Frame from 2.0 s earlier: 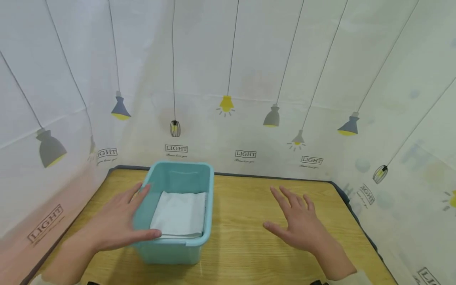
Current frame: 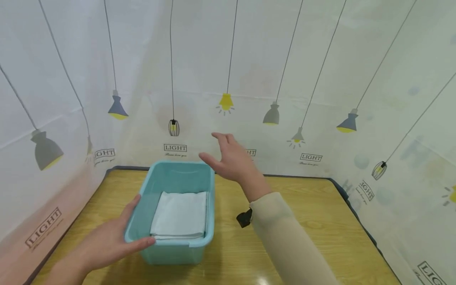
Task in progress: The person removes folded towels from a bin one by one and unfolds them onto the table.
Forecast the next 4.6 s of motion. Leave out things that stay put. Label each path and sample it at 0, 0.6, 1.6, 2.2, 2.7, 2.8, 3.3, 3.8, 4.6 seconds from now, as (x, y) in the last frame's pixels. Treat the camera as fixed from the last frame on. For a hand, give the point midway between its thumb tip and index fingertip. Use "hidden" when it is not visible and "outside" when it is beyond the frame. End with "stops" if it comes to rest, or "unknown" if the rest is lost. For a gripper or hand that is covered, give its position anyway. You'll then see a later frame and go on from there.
right hand: (209, 144) (185, 135) (169, 163) (172, 183) (172, 189) (172, 190) (173, 194) (175, 195) (174, 184)

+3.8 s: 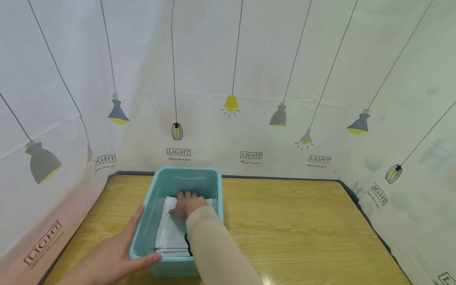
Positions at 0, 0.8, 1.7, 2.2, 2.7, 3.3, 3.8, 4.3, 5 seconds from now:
white towel: (179, 226) (180, 223) (189, 197) (195, 187) (201, 181) (217, 178) (236, 177) (266, 183) (296, 198)
left hand: (155, 221) (155, 220) (154, 220) (155, 220) (154, 220) (154, 220) (153, 219) (153, 219) (183, 214)
right hand: (179, 201) (178, 189) (175, 169) (178, 158) (182, 152) (199, 147) (217, 147) (246, 153) (277, 169)

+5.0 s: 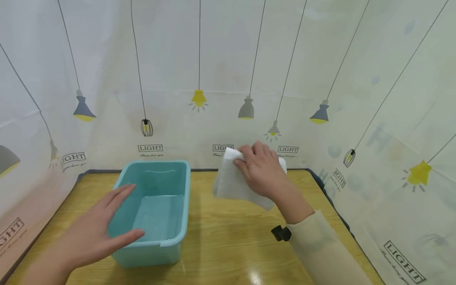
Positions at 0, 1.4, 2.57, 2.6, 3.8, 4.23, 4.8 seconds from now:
white towel: (247, 180) (263, 224) (245, 228) stops
left hand: (146, 203) (231, 245) (225, 227) (225, 227) (229, 233) stops
right hand: (238, 157) (251, 201) (231, 200) (231, 200) (251, 213) (269, 223) (265, 228)

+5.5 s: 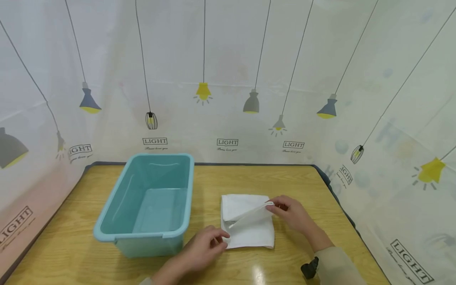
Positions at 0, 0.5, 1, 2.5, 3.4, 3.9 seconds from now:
white towel: (247, 221) (247, 220) (247, 220) (246, 214) (244, 208) (243, 206)
right hand: (266, 203) (263, 196) (261, 193) (253, 175) (249, 166) (252, 167)

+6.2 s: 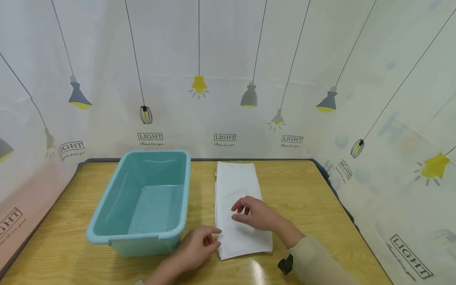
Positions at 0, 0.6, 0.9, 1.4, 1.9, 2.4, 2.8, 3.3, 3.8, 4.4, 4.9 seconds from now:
white towel: (241, 208) (241, 208) (241, 208) (241, 207) (241, 208) (242, 208) (246, 208) (254, 209) (263, 208) stops
right hand: (234, 210) (226, 248) (226, 246) (231, 231) (244, 215) (261, 207) (277, 206) (295, 214) (312, 224) (319, 232) (315, 224)

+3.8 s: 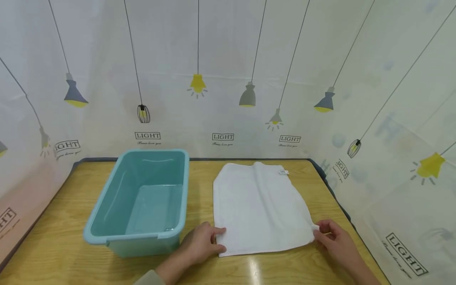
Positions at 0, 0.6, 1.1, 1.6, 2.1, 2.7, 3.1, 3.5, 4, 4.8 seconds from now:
right hand: (310, 223) (317, 231) (313, 223) (301, 239) (268, 198) (228, 164) (223, 166) (228, 169) stops

